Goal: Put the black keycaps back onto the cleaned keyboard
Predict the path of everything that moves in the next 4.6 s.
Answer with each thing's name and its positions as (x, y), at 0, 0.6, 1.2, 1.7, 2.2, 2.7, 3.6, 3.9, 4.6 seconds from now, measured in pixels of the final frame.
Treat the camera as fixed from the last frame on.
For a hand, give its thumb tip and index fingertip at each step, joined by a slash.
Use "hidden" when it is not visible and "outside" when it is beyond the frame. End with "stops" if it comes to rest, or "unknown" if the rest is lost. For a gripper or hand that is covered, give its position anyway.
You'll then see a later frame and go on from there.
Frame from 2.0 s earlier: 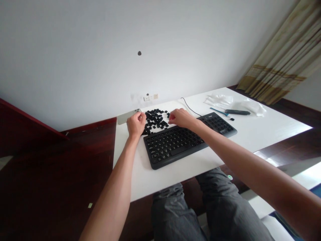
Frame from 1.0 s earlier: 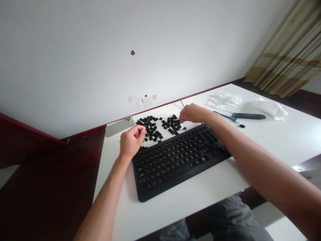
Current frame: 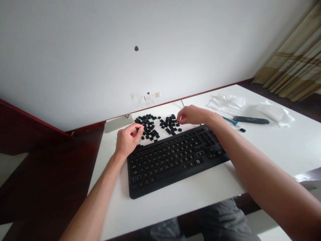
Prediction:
small black keycap: hidden (181, 122) (181, 122) (182, 122) (184, 121) (209, 132) (207, 135) (207, 135) hidden
right hand: (181, 122)/(178, 123) (187, 120)/(183, 121) (184, 119)/(183, 120) (184, 123)/(183, 122) (186, 120)/(184, 121) (210, 135)/(209, 134) (207, 137)/(209, 138) stops

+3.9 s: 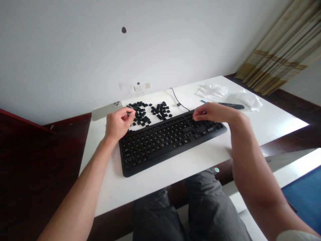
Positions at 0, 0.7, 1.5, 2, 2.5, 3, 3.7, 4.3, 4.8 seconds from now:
small black keycap: (128, 113) (131, 115) (128, 115) (144, 120) (145, 119) (142, 118) (138, 117) stops
small black keycap: hidden hidden hidden (154, 118) (153, 116) (151, 116) (213, 117) (207, 125) (206, 125)
left hand: (134, 113)/(135, 115) (136, 115)/(137, 116) (134, 114)/(135, 116) (153, 120)/(150, 112) (153, 119)/(153, 114) (150, 118)/(153, 112) (143, 117)/(147, 115) stops
right hand: (194, 120)/(196, 122) (194, 120)/(197, 122) (171, 116)/(172, 116) (154, 116)/(156, 122) (154, 118)/(156, 121) (150, 118)/(150, 115) (211, 116)/(214, 115) (208, 126)/(207, 127) (208, 126)/(208, 126)

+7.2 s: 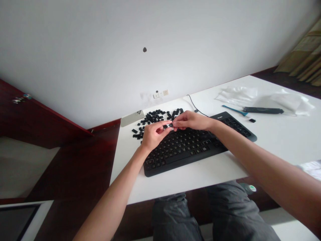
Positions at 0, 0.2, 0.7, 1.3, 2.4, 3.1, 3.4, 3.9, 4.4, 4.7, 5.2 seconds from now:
small black keycap: (165, 127) (165, 126) (165, 126) (164, 125) hidden hidden (165, 125) (161, 126) stops
small black keycap: (171, 125) (170, 124) (171, 126) (190, 110) hidden hidden hidden hidden hidden hidden hidden
small black keycap: hidden hidden hidden hidden (180, 118) (171, 123) (170, 123) (188, 115) stops
left hand: (171, 128)/(171, 121) (170, 127)/(172, 120) (170, 126)/(177, 122) (167, 127)/(171, 121) (163, 125)/(168, 124) (173, 128)/(169, 123) (172, 127)/(169, 124) (166, 126)/(165, 127) stops
right hand: (173, 126)/(174, 131) (172, 128)/(173, 130) (171, 129)/(170, 128) (192, 110)/(189, 110) (182, 118)/(182, 120) (172, 121)/(171, 123) (171, 122)/(170, 125) (190, 111)/(187, 113) (199, 114)/(199, 112) (199, 114)/(198, 113) (194, 113)/(192, 115)

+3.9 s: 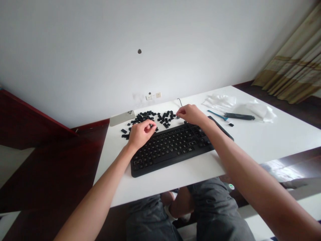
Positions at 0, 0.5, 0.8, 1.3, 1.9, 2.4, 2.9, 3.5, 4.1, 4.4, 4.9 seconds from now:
left hand: (155, 127)/(155, 127) (153, 126)/(154, 126) (153, 126)/(153, 127) (155, 127)/(154, 128) (154, 127)/(155, 128) (155, 128)/(155, 129) (156, 129)/(156, 130) (140, 122)/(141, 119) (133, 121)/(134, 119) (136, 119)/(136, 121) (125, 118)/(125, 119)
right hand: (179, 114)/(177, 116) (187, 117)/(187, 115) (187, 116)/(187, 116) (183, 115)/(181, 117) (169, 126)/(168, 125) (174, 119)/(169, 120) (174, 119)/(170, 122) (175, 118)/(173, 122) (175, 123)/(172, 127) (174, 123)/(171, 125) (171, 124)/(168, 125)

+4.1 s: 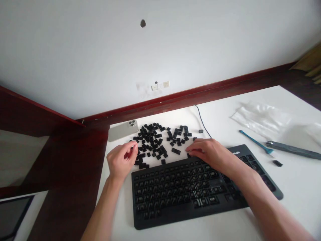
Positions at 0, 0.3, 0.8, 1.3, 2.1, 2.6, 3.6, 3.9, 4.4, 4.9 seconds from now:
left hand: (135, 146)/(136, 145) (139, 146)/(139, 146) (124, 140)/(125, 139) (116, 138)/(116, 136) (113, 135)/(113, 135) (122, 136)/(123, 135) (176, 151)/(177, 149) (176, 149)/(177, 149) (178, 154)/(177, 151) (177, 149)/(180, 149)
right hand: (190, 151)/(185, 154) (189, 148)/(184, 150) (184, 150)/(181, 150) (185, 149)/(183, 149) (189, 140)/(187, 141) (192, 130)/(189, 134) (196, 127)/(190, 129) (194, 129)/(188, 129) (195, 130)/(189, 130) (191, 135)/(190, 131)

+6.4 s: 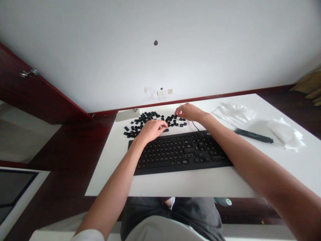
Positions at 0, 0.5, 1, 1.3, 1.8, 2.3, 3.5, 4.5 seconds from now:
wide black keycap: hidden (179, 116) (180, 116) (179, 115) (179, 115) (179, 115) (184, 115) (205, 117)
left hand: (165, 128)/(168, 129) (164, 126)/(165, 128) (164, 126)/(166, 128) (164, 126)/(166, 128) (161, 122)/(163, 124) (166, 119)/(164, 121) (165, 116)/(164, 120) (163, 114)/(163, 120)
right hand: (180, 115)/(175, 116) (181, 113)/(180, 115) (183, 115)/(180, 116) (182, 113)/(180, 116) (180, 114)/(176, 115) (182, 112)/(178, 113) (183, 115)/(181, 112) (202, 117)/(202, 115)

